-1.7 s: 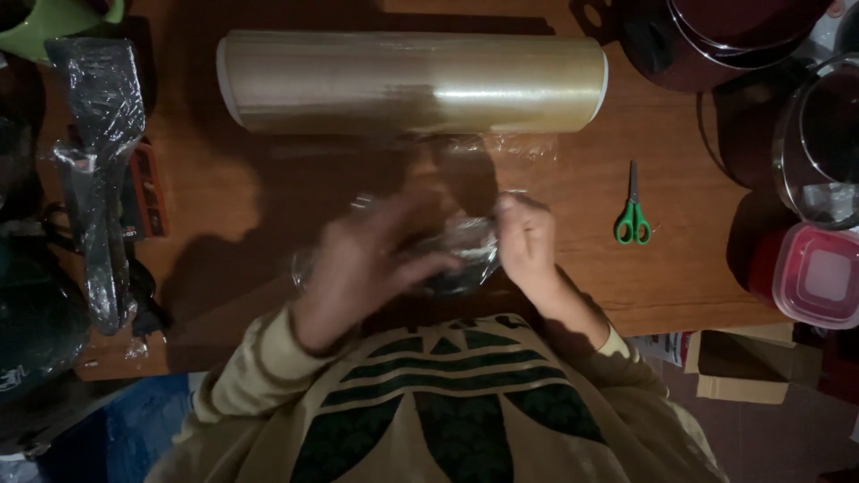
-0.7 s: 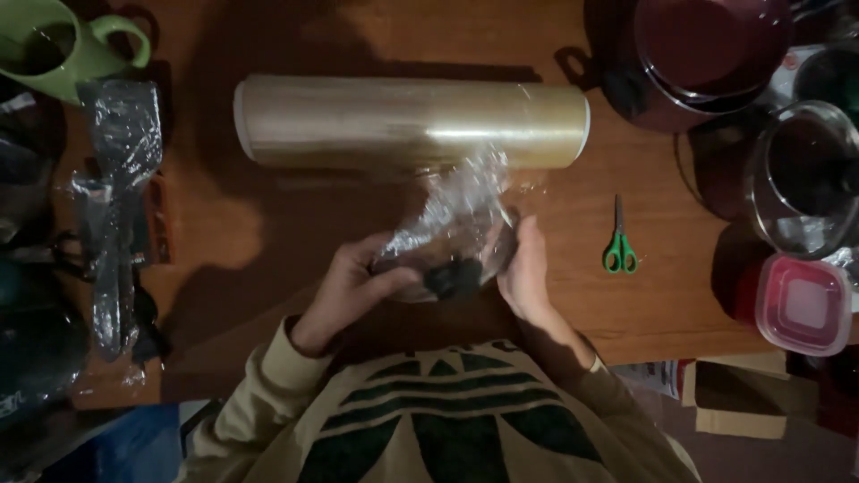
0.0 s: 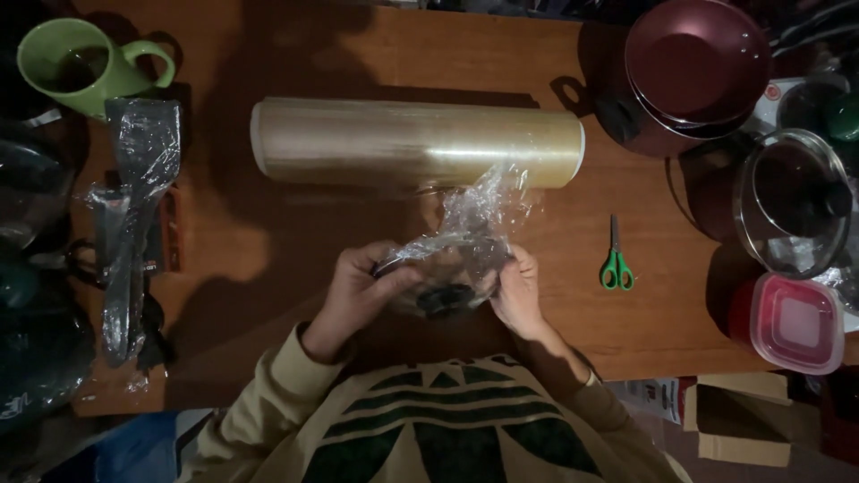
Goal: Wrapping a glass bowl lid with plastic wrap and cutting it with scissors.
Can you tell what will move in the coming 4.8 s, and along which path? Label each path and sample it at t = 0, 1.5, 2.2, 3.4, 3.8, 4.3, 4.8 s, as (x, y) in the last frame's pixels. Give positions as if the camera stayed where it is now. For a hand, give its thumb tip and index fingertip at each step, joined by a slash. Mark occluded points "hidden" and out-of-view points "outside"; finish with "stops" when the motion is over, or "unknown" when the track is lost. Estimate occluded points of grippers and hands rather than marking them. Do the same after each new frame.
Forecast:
glass lid with black knob in plastic wrap: (446, 268) (471, 290) (454, 292) (439, 290) (434, 288) (435, 298) (439, 306)
left hand: (416, 275)/(417, 272) (451, 319)/(458, 296) (437, 318)/(447, 291) (412, 315)/(411, 283) (406, 307)/(415, 284) (405, 305)/(415, 300) (413, 312)/(429, 300)
right hand: (516, 263)/(489, 252) (562, 240)/(577, 236) (549, 227)/(587, 171) (485, 306)/(468, 282) (489, 299)/(475, 259) (491, 299)/(482, 293) (494, 294)/(479, 304)

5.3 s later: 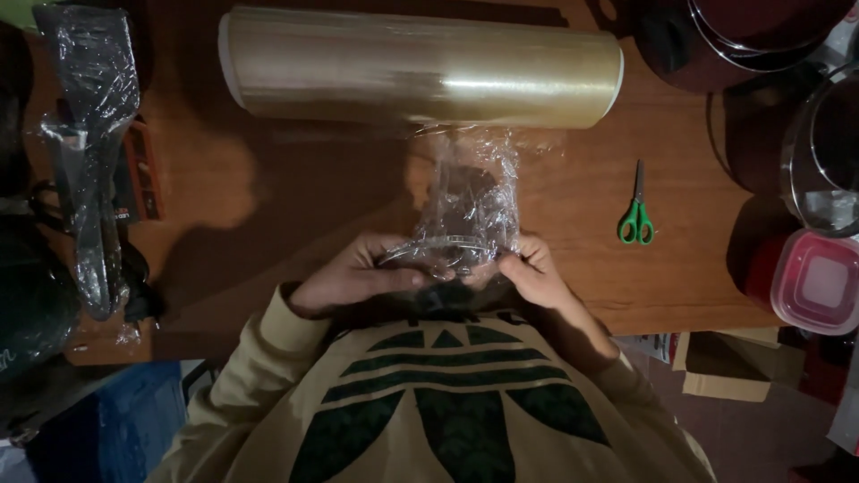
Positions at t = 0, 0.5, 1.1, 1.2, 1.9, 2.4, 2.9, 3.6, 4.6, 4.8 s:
glass lid with black knob in plastic wrap: (450, 266) (454, 281) (451, 280) (451, 279) (450, 275) (450, 281) (441, 277) (439, 251) (457, 225) (459, 206)
left hand: (420, 283)/(443, 268) (426, 309)/(448, 288) (431, 301)/(451, 287) (429, 297)/(449, 282) (462, 304)/(462, 239) (457, 269)/(454, 262) (423, 251)/(431, 259) (402, 202)/(423, 215) (393, 233)/(417, 192) (385, 200)/(396, 164)
right hand: (502, 259)/(482, 264) (491, 258)/(485, 251) (504, 263)/(490, 256) (497, 264)/(486, 259) (483, 260)/(491, 275) (479, 265)/(495, 279) (484, 257)/(476, 269) (489, 199)/(465, 216) (466, 299)/(457, 265) (453, 255)/(454, 250)

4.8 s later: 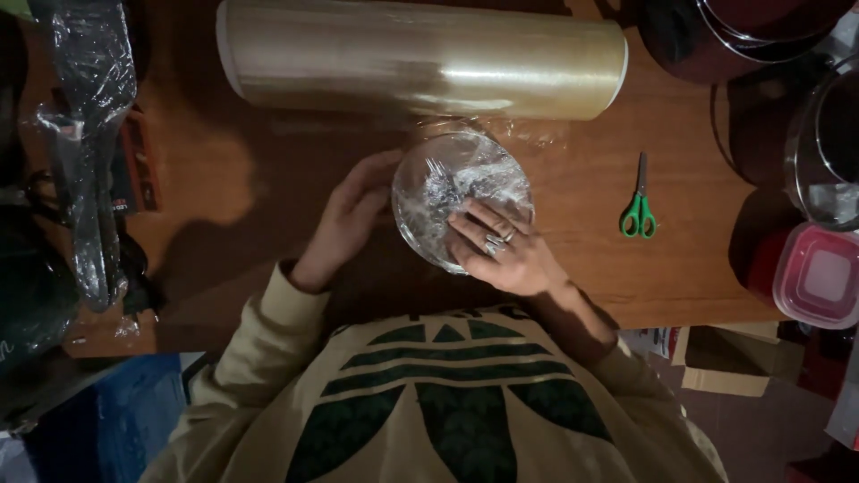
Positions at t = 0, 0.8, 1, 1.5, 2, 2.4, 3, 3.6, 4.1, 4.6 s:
green-handled scissors: (639, 204) (639, 204) (639, 204) (639, 204) (639, 204) (639, 204) (650, 203) (569, 214) (504, 209) (500, 203)
left hand: (387, 193)/(398, 158) (404, 217)/(402, 157) (408, 222)/(407, 165) (424, 228)/(409, 161) (417, 195)/(396, 130) (448, 199)/(397, 140) (450, 197)/(399, 140) stops
right hand: (454, 250)/(455, 245) (452, 237)/(447, 223) (447, 243)/(438, 213) (452, 238)/(435, 214) (427, 269)/(429, 205) (552, 217)/(563, 220) (646, 225)/(665, 200) (575, 234)/(579, 206) (519, 244)/(525, 208) (516, 242)/(523, 203)

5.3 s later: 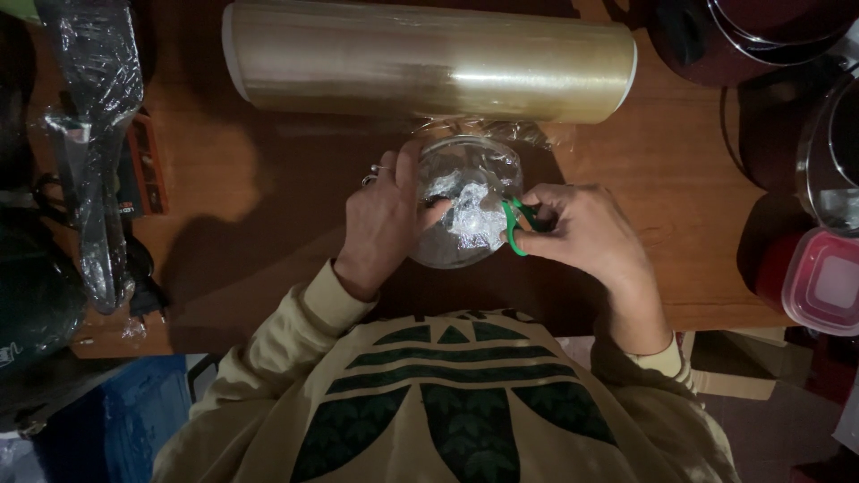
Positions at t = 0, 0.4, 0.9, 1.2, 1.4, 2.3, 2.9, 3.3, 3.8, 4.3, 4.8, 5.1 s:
green-handled scissors: (502, 203) (498, 201) (522, 215) (578, 190) (575, 194) (580, 203) stops
left hand: (451, 204)/(413, 143) (450, 205)/(410, 145) (454, 202)/(410, 144) (454, 202)/(408, 146) (454, 202)/(409, 146) (453, 206)/(413, 144) (455, 207)/(412, 147) (455, 218)/(412, 153) (454, 180)/(430, 138) (452, 174)/(429, 141) (464, 173)/(463, 130) (463, 166)/(463, 133)
right hand: (516, 242)/(524, 206) (516, 238)/(518, 201) (533, 253)/(534, 215) (579, 218)/(603, 195) (583, 220)/(600, 198) (480, 206)/(493, 136) (478, 189)/(485, 166) (476, 188)/(484, 170) (473, 190)/(482, 172) stops

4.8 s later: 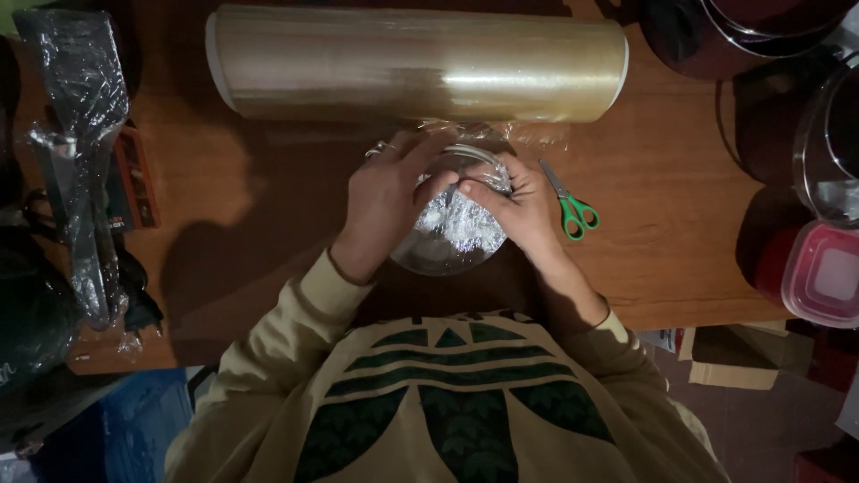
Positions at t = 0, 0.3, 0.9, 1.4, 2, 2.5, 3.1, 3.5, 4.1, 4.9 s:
glass lid with black knob in plastic wrap: (448, 209) (449, 209) (450, 211) (448, 209) (442, 209) (438, 213) (436, 213) stops
green-handled scissors: (568, 203) (568, 203) (568, 203) (568, 203) (568, 203) (568, 203) (568, 203) (571, 201) (535, 250) (494, 258)
left hand: (454, 173)/(450, 130) (452, 167)/(452, 134) (453, 169)/(449, 139) (437, 199)/(420, 149) (425, 205)/(400, 156) (443, 209)/(413, 152) (415, 203)/(378, 180) (414, 201)/(376, 170) stops
right hand: (465, 187)/(471, 176) (463, 188)/(469, 174) (476, 171)/(474, 168) (473, 173)/(474, 163) (462, 193)/(479, 150) (446, 211)/(473, 146) (569, 195)/(587, 173) (597, 220)/(588, 198) (528, 275)/(522, 261) (502, 274)/(481, 282)

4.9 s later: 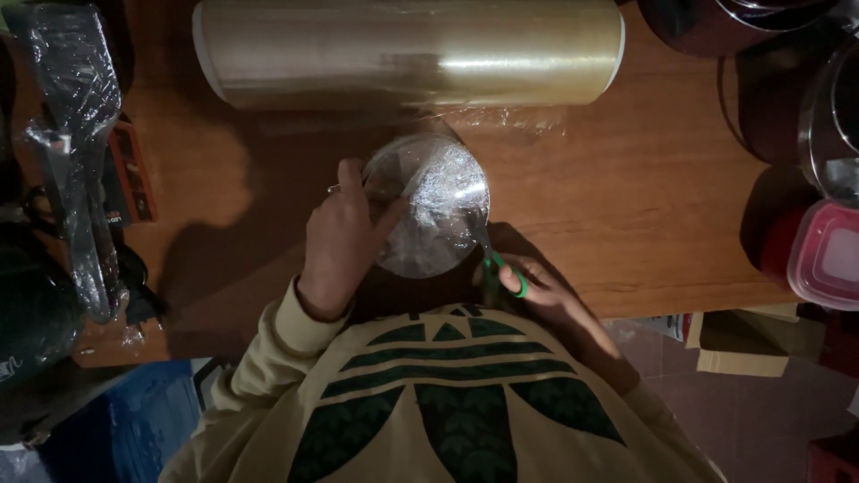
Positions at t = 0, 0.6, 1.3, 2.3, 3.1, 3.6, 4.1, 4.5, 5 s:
green-handled scissors: (490, 254) (485, 247) (484, 245) (561, 211) stops
left hand: (404, 202)/(360, 170) (403, 205)/(362, 169) (401, 208)/(360, 170) (402, 202)/(361, 172) (403, 205)/(365, 170) (401, 202)/(363, 172) (402, 203)/(364, 173) (402, 227)/(371, 173) (385, 204)/(387, 163)
right hand: (499, 270)/(478, 277) (494, 261)/(467, 273) (484, 270)/(473, 268) (557, 237)/(561, 220) (450, 203)/(470, 193) (452, 205)/(474, 194) (435, 237)/(486, 159) (437, 242)/(484, 164) (409, 258)/(409, 181)

